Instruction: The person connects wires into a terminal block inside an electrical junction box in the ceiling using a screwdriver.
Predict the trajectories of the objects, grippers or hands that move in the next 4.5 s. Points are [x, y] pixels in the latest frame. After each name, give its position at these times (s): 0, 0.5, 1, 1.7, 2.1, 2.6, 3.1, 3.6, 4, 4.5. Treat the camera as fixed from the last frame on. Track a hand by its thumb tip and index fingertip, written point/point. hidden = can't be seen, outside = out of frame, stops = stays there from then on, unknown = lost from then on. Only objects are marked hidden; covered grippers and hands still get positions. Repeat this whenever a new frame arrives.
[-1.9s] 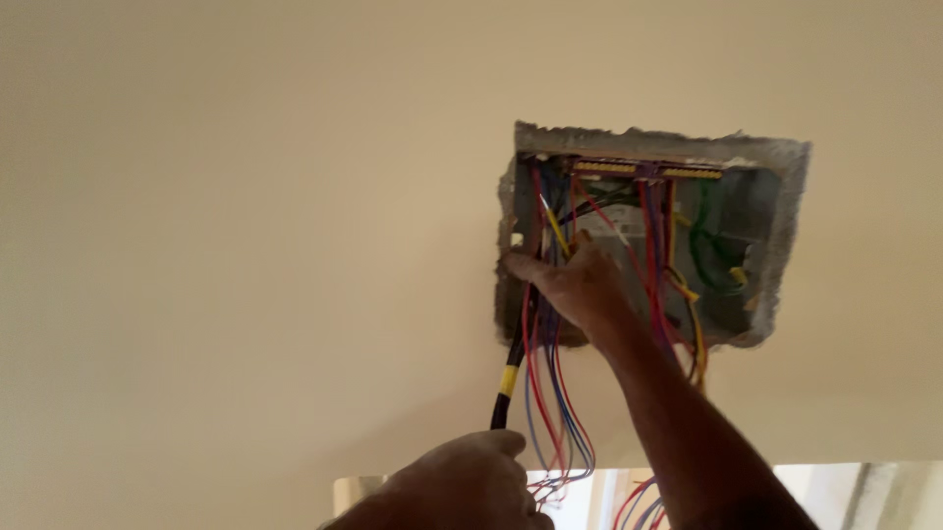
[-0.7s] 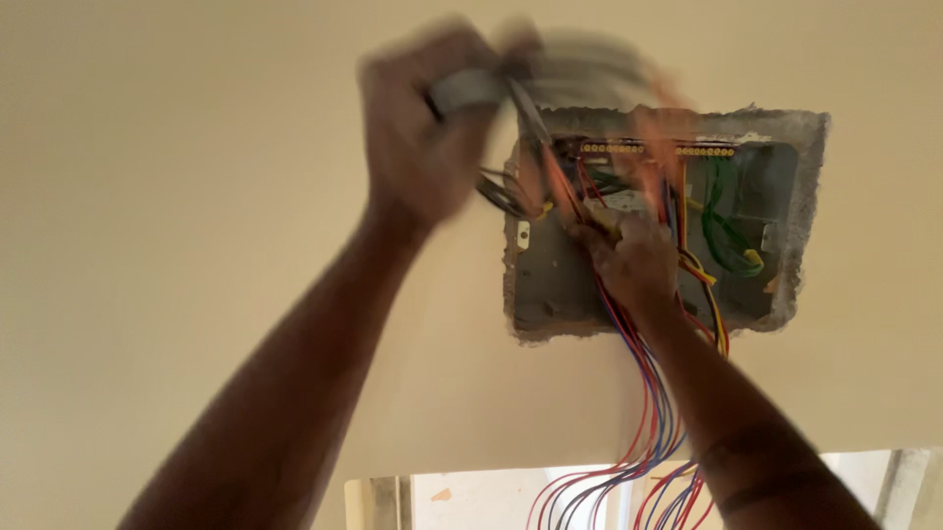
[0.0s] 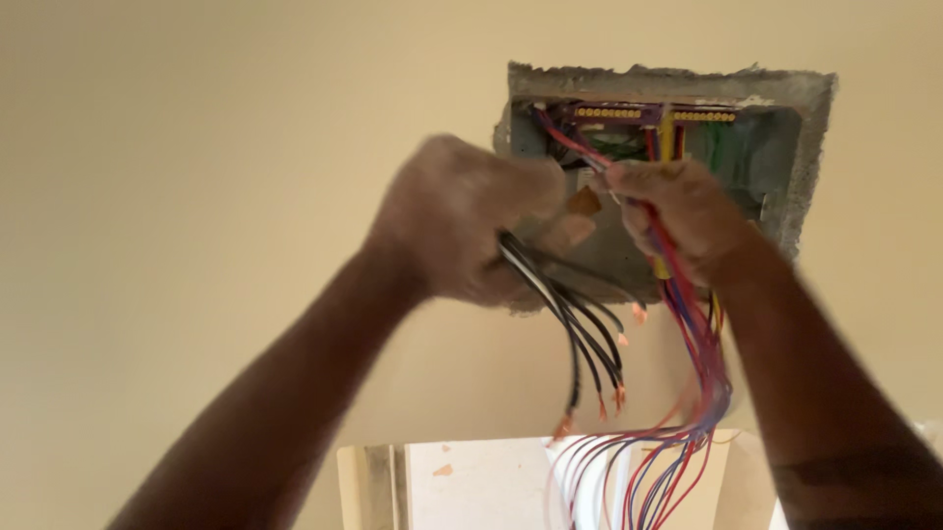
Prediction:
yellow screwdriver: [666, 155] [668, 202] [671, 253] hidden hidden hidden hidden hidden hidden [699, 290]
black wire bundle with yellow tape: [508, 243] [552, 250] [529, 234] [782, 133] [703, 284] [510, 359] [591, 418] [448, 232] [480, 193] [636, 102]
red and blue wire bundle: [685, 302] [522, 311] [520, 340] [388, 273] [413, 336] [585, 334] [635, 338] [572, 355] [576, 332] [542, 345]
left hand: [593, 226]/[526, 225] [658, 261]/[654, 252] [678, 293]/[650, 257] [469, 281]/[427, 204] [513, 411]/[539, 364] [635, 489]/[740, 466] [607, 429]/[585, 402] [485, 276]/[483, 266] [543, 207]/[512, 214] [611, 136]/[594, 136]
right hand: [626, 174]/[640, 216] [540, 285]/[595, 341] [649, 284]/[630, 227] [798, 169]/[818, 187] [754, 294]/[733, 277] [578, 447]/[582, 442] [621, 490]/[607, 455] [648, 305]/[643, 299] [570, 255]/[577, 232] [641, 268]/[622, 279]

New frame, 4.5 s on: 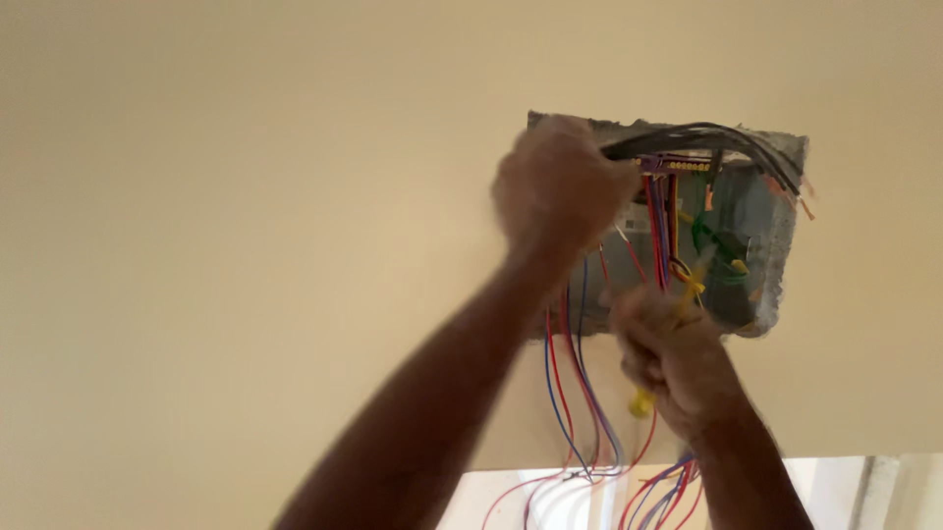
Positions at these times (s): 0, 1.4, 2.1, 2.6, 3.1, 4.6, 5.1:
yellow screwdriver: [681, 312] [713, 270] [687, 211] [656, 281] [666, 222] [675, 260] [678, 235]
black wire bundle with yellow tape: [619, 150] [565, 282] [552, 251] [556, 250] [553, 245] stops
left hand: [598, 178]/[584, 178] [605, 252]/[614, 258] [597, 230]/[589, 252] [596, 244]/[602, 266] [583, 230]/[594, 241] [592, 232]/[597, 244] [594, 229]/[598, 250]
right hand: [629, 293]/[612, 304] [651, 277]/[666, 301] [623, 218]/[631, 214] [656, 261]/[635, 238] [627, 225]/[636, 234] [648, 240]/[647, 221] [637, 238]/[643, 264]

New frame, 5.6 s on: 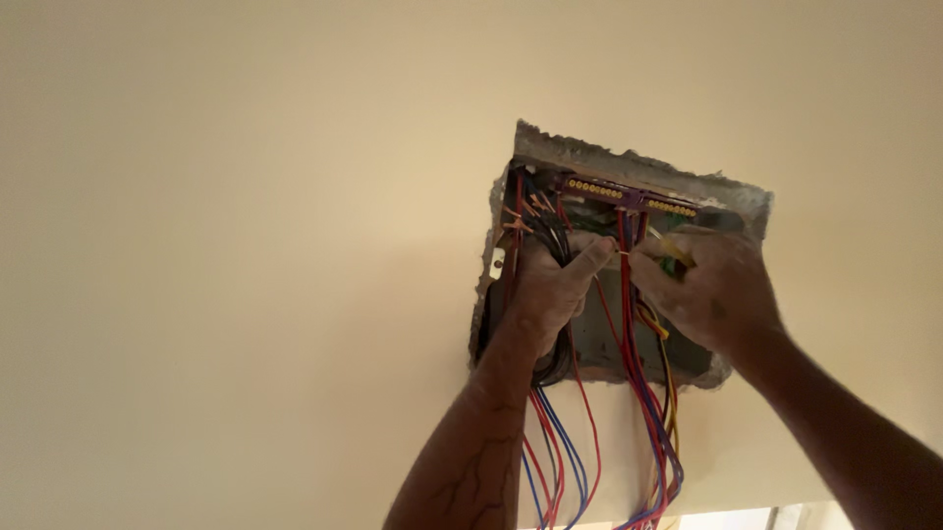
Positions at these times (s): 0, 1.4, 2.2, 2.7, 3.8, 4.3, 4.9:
yellow screwdriver: [673, 253] hidden [675, 214] [671, 195] [635, 196] [643, 194] [644, 189]
black wire bundle with yellow tape: [554, 250] [534, 232] [541, 220] [541, 221] [535, 224] stops
left hand: [607, 242]/[609, 256] [558, 216]/[552, 221] [566, 210]/[553, 204] [566, 210]/[553, 218] [558, 211]/[553, 214] [562, 210]/[552, 215] [565, 214]/[568, 232]
right hand: [632, 258]/[644, 255] [677, 264]/[679, 240] [661, 227]/[679, 215] [640, 208]/[666, 209] [632, 207]/[657, 199] [634, 201]/[662, 199] [629, 209]/[646, 197]

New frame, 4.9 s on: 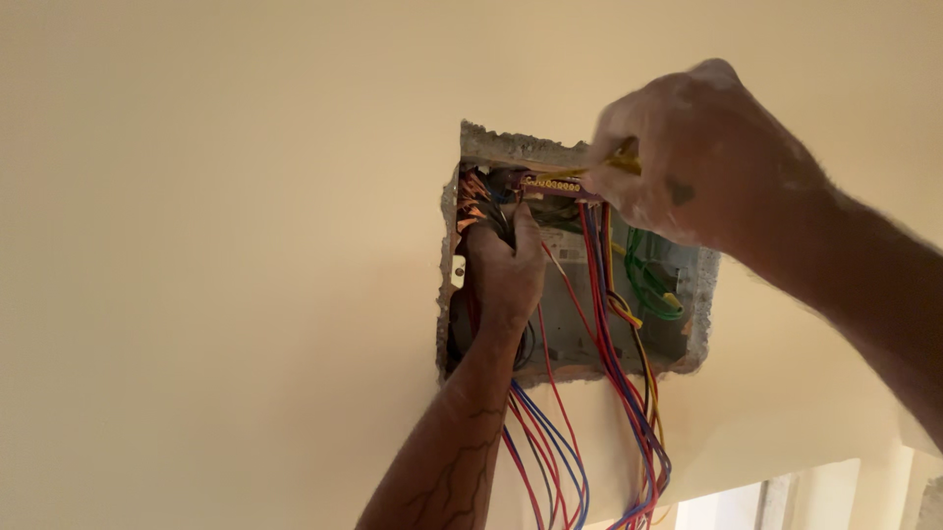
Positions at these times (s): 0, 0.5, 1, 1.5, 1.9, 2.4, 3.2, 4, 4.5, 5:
yellow screwdriver: [601, 166] [596, 179] [589, 168] [598, 173] [589, 157] [573, 165] [576, 166] [580, 173] [573, 169] [590, 171]
left hand: [525, 208]/[531, 227] [526, 204]/[535, 220] [523, 201]/[533, 217] [525, 200]/[529, 212] [528, 192]/[534, 201] [526, 194]/[536, 212] [525, 193]/[532, 209] [530, 195]/[533, 233] [519, 195]/[524, 243] [544, 217]/[551, 211]
right hand: [589, 189]/[604, 176] [591, 202]/[605, 164] [589, 183]/[642, 181] [577, 183]/[620, 165] [584, 174]/[639, 150] [594, 184]/[644, 169] [621, 181]/[676, 171] [601, 174]/[661, 178] [636, 194]/[625, 144] [603, 187]/[660, 189]

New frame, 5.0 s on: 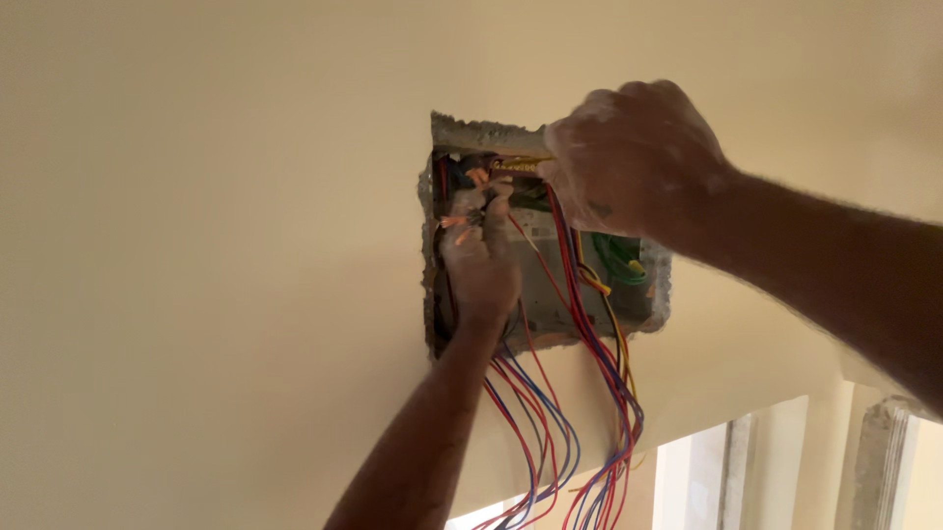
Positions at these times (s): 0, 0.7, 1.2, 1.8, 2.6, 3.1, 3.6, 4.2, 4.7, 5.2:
yellow screwdriver: [533, 162] [559, 155] [568, 142] [581, 156] [564, 237] [577, 248] [607, 187] [618, 187] [589, 261] [609, 195]
black wire bundle with yellow tape: [474, 219] [479, 224] [480, 227] [478, 231] [484, 232] [491, 229] [510, 234] [514, 234] [510, 234] [502, 236]
left hand: [499, 207]/[506, 200] [520, 206]/[519, 220] [513, 201]/[523, 214] [517, 205]/[530, 209] [532, 215]/[537, 221] [538, 220]/[541, 218] [553, 228]/[553, 227] [558, 228]/[559, 226] [552, 230]/[552, 227] [544, 228]/[545, 226]
right hand: [546, 176]/[596, 174] [535, 198]/[538, 194] [530, 186]/[533, 195] [548, 200]/[548, 192] [572, 212]/[535, 183] [563, 217]/[564, 201] [578, 221]/[589, 250] [576, 231]/[593, 262] [616, 234]/[577, 213] [571, 234]/[577, 228]

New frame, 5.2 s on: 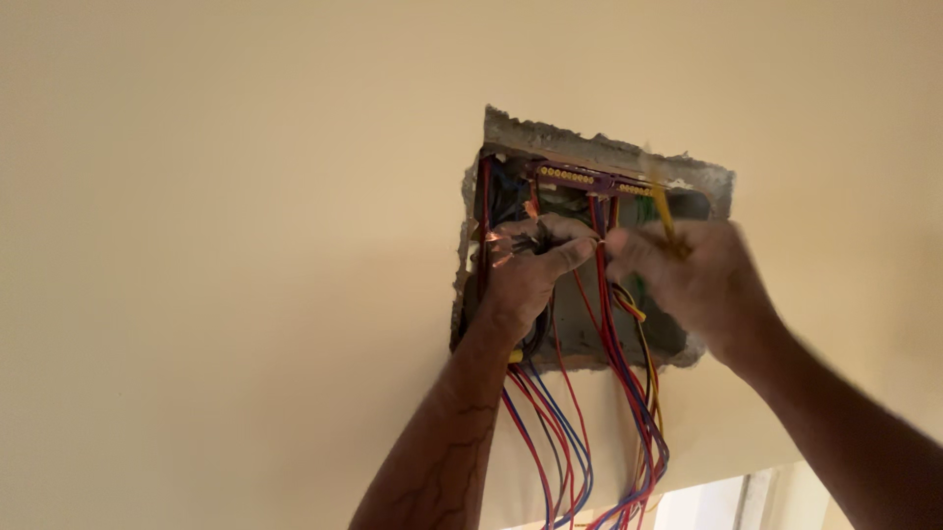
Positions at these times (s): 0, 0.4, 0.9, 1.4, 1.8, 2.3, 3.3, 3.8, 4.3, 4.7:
yellow screwdriver: [666, 218] [613, 283] [616, 274] [673, 222] [625, 291] [685, 232] [650, 211] [641, 169] [633, 189] [660, 182]
black wire bundle with yellow tape: [539, 243] [536, 247] [531, 246] [535, 240] [537, 240] [541, 236] [522, 235] [526, 233] [523, 226] [521, 216]
left hand: [587, 242]/[588, 240] [584, 245]/[587, 243] [585, 247]/[586, 249] [583, 241]/[586, 239] [585, 239]/[583, 239] [589, 234]/[590, 232] [569, 229]/[571, 230] [567, 220]/[568, 226] [553, 215]/[555, 214] [543, 197]/[547, 211]
right hand: [617, 253]/[624, 247] [618, 246]/[621, 237] [629, 261]/[617, 240] [622, 258]/[621, 261] [637, 246]/[626, 233] [618, 259]/[628, 251] [602, 210]/[591, 229] [587, 196]/[584, 203] [607, 231]/[632, 246] [678, 201]/[691, 195]

